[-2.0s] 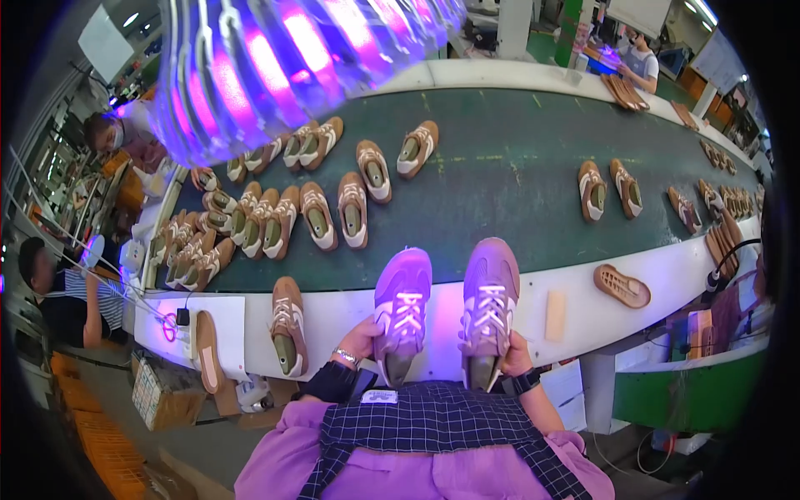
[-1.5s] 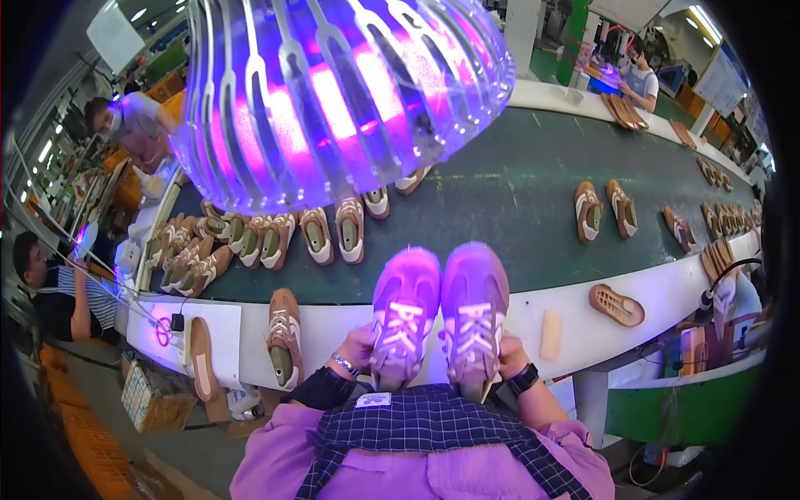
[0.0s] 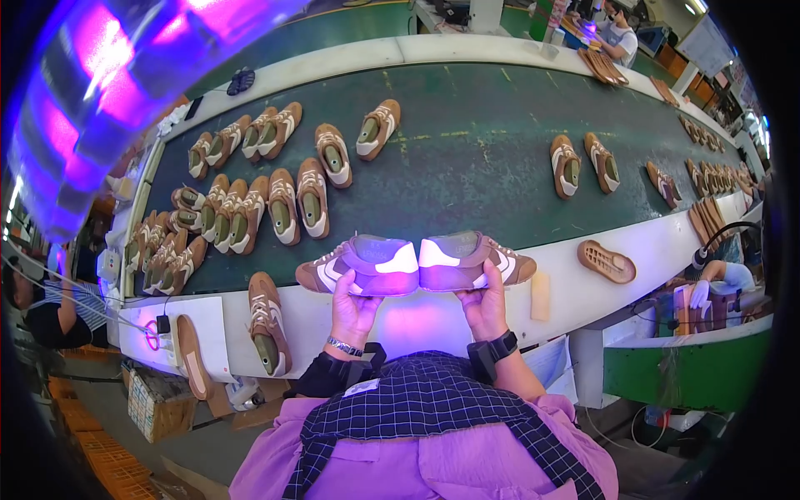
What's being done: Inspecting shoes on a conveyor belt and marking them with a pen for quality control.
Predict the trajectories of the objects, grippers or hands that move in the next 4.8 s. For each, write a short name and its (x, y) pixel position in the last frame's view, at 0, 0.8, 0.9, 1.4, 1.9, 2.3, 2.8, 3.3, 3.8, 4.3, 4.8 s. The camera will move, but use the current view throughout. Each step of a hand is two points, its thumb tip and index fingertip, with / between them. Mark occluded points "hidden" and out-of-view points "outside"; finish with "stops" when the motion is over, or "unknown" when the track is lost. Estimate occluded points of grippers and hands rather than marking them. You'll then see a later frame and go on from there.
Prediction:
brown sneaker with white stripes: (359, 267) (360, 267) (360, 267) (355, 269) (363, 287) (350, 307) stops
brown sneaker with white stripes: (475, 262) (478, 264) (479, 265) (484, 267) (467, 279) (470, 301) (455, 317) (433, 302) (444, 310) (446, 303) (454, 309)
thin light blue marking pen: hidden hidden hidden hidden hidden hidden hidden (500, 344) (484, 345) (503, 323) (509, 313)
left hand: (351, 270)/(358, 258) (352, 271)/(360, 259) (353, 272)/(360, 260) (351, 273)/(358, 265) (349, 287)/(363, 274) (335, 326)/(344, 322) (439, 360)/(428, 293) (442, 330)/(424, 266) (440, 336)/(437, 275) (450, 331)/(432, 271) (459, 338)/(442, 277)
right hand: (490, 261)/(477, 252) (493, 266)/(478, 256) (493, 266)/(478, 256) (495, 271)/(481, 259) (491, 273)/(474, 263) (492, 284)/(467, 277) (480, 297)/(453, 297) (463, 337)/(483, 313) (450, 338)/(474, 312) (462, 326)/(479, 300) (472, 324)/(481, 294)

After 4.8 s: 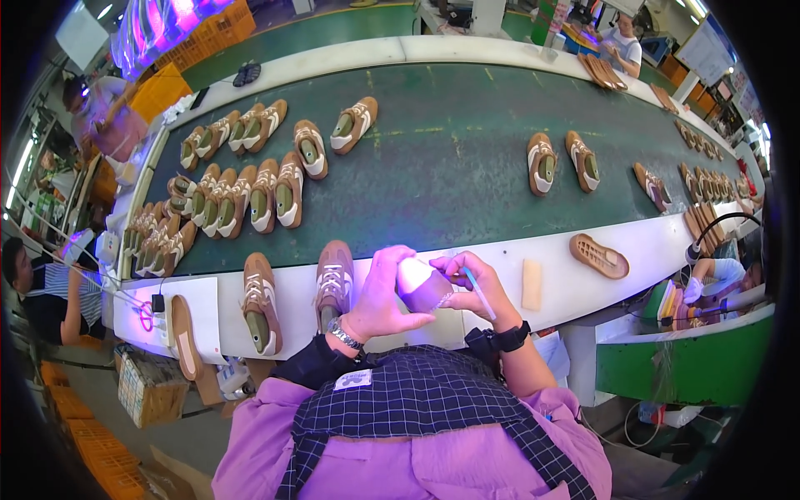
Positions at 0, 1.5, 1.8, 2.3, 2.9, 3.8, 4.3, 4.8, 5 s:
brown sneaker with white stripes: (424, 285) (408, 288) (411, 284) (412, 280) (415, 277) (415, 271) stops
thin light blue marking pen: (479, 291) (456, 239) (462, 237) (466, 234) (473, 238) (477, 238) (479, 239) (481, 246) (482, 247)
left hand: (428, 314)/(411, 253) (415, 309)/(404, 269) (419, 306)/(407, 265) (418, 303)/(410, 261) (419, 301)/(410, 257) (421, 295)/(412, 250) stops
right hand: (441, 300)/(451, 273) (430, 252)/(425, 256) (434, 251)/(429, 255) (437, 247)/(433, 252) (442, 248)/(437, 254) (445, 245)/(441, 251) (447, 246)/(442, 251) stops

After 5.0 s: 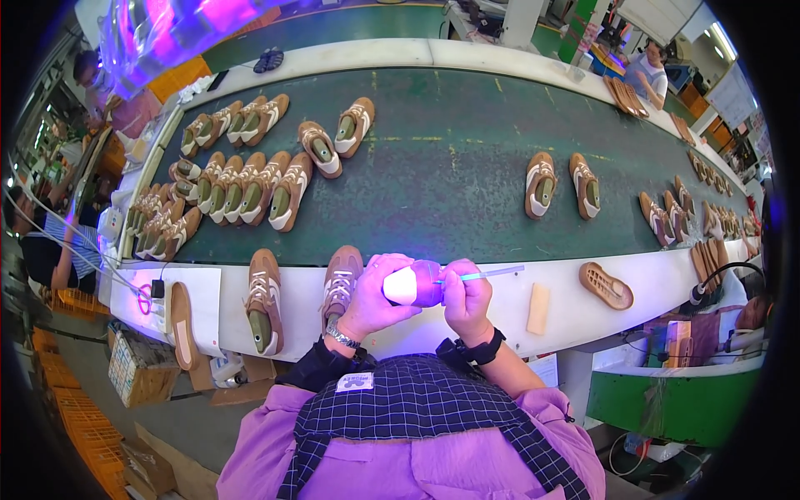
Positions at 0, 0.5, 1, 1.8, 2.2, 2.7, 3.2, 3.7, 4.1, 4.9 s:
brown sneaker with white stripes: (340, 287) (340, 287) (340, 287) (340, 287) (340, 287) (340, 287) (340, 287) (340, 287) (364, 304) (410, 306)
brown sneaker with white stripes: (412, 284) (413, 281) (414, 277) (420, 279) (426, 277) (432, 277) (439, 276) (480, 308) (467, 310) (459, 309)
thin light blue marking pen: (482, 274) (485, 283) (482, 293) (495, 276) (497, 280) (501, 278) (505, 277) hidden hidden hidden
left hand: (419, 309)/(410, 265) (420, 308)/(411, 262) (422, 304)/(413, 258) (411, 302)/(436, 265) (417, 297)/(443, 265) (424, 295)/(448, 264) (431, 295)/(454, 266) (475, 328)/(489, 291) (355, 300)/(339, 299) (412, 306)/(401, 297)
right hand: (448, 275)/(443, 279) (452, 277)/(444, 279) (448, 286)/(443, 286) (465, 277)/(456, 282) (464, 280)/(459, 284) (468, 280)/(463, 284) (478, 280)/(472, 286) (490, 287)/(455, 300) (494, 297)/(457, 310) (488, 298)/(453, 310)

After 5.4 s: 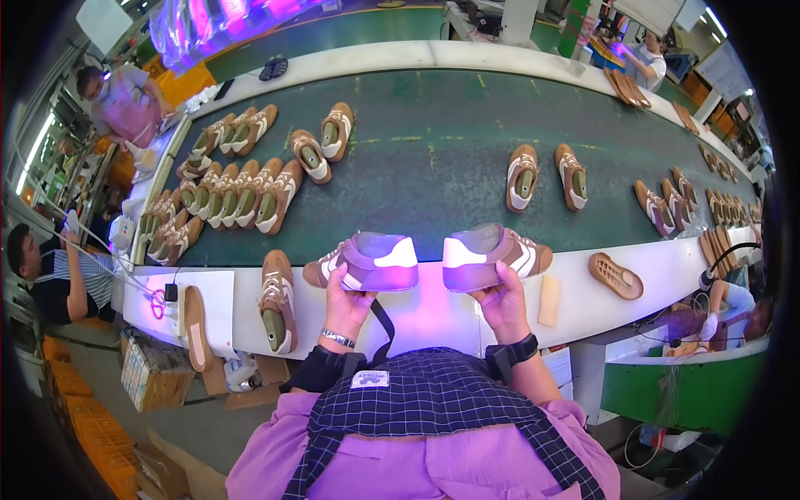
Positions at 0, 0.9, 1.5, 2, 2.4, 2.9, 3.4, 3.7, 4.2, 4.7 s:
brown sneaker with white stripes: (362, 264) (378, 267) (374, 271) (382, 270) (347, 190) stops
brown sneaker with white stripes: (495, 259) (492, 269) (494, 270) (485, 279) (471, 298) (389, 111) stops
brown sneaker with white stripes: (521, 177) (521, 177) (521, 177) (521, 177) (521, 177) (521, 177) (519, 176) (499, 205) (422, 263) (437, 252)
brown sneaker with white stripes: (571, 176) (571, 176) (571, 176) (571, 176) (571, 176) (571, 176) (571, 176) (571, 176) (561, 180) (510, 251)
left hand: (343, 264)/(356, 255) (360, 266)/(372, 259) (363, 269)/(372, 262) (360, 257)/(371, 246) (333, 235)/(336, 239) (355, 277)/(359, 279) (399, 276)/(403, 281) (434, 244)/(439, 247) (398, 272)/(404, 268) (409, 270)/(436, 258)
right hand: (500, 265)/(485, 254) (491, 270)/(480, 262) (491, 273)/(481, 267) (498, 281)/(482, 270) (498, 298)/(475, 292) (422, 124)/(412, 134) (498, 191)/(518, 189) (490, 227)/(481, 223) (555, 195)/(567, 195) (520, 284)/(507, 267)

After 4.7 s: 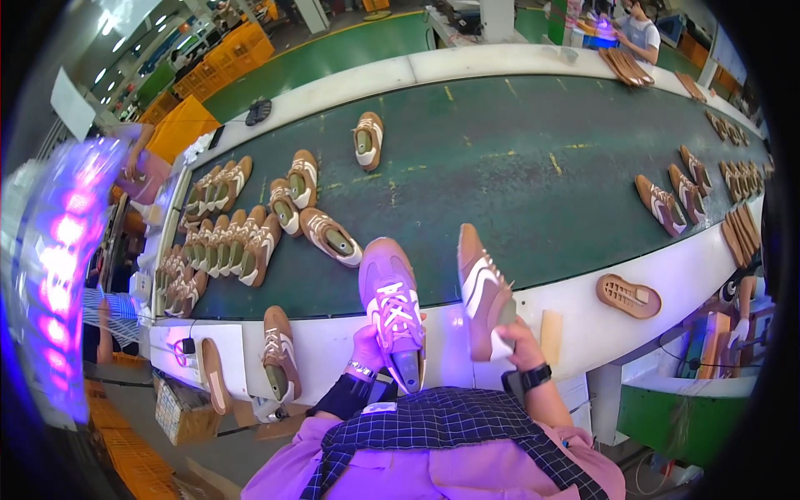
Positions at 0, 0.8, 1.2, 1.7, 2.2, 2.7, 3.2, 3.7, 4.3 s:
brown sneaker with white stripes: (392, 310) (346, 334) (341, 311) (342, 315) (347, 312) (345, 315) (378, 320) (371, 246) (371, 246)
brown sneaker with white stripes: (485, 294) (396, 328) (443, 309) (467, 303) (466, 304) (471, 306) (475, 326) (462, 296) (392, 144)
left hand: (372, 326)/(408, 305) (323, 349)/(353, 333) (316, 319)/(349, 294) (321, 316)/(340, 304) (327, 313)/(345, 303) (327, 314)/(345, 305) (336, 282)/(359, 269) (329, 333)/(325, 327) (292, 372)/(279, 365)
right hand: (501, 328)/(490, 306) (421, 382)/(390, 343) (451, 347)/(428, 311) (453, 315)/(449, 302) (450, 318)/(446, 304) (450, 322)/(446, 309) (470, 334)/(461, 318) (468, 303)/(456, 291) (446, 235)/(443, 242)

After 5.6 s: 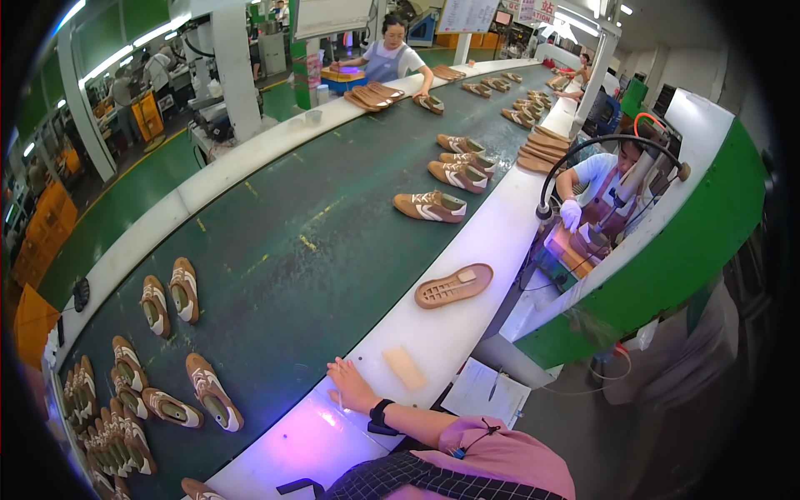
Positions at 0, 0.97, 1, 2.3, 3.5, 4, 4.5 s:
brown sneaker with white stripes: (200, 490) outside outside outside hidden hidden outside
left hand: (245, 495)/(235, 491) outside outside (236, 496)/(211, 499) (236, 495)/outside (241, 491)/(217, 498) (238, 494)/(213, 495)
right hand: (332, 391)/(331, 372) (344, 441)/(351, 425) (344, 445)/(350, 429) unknown

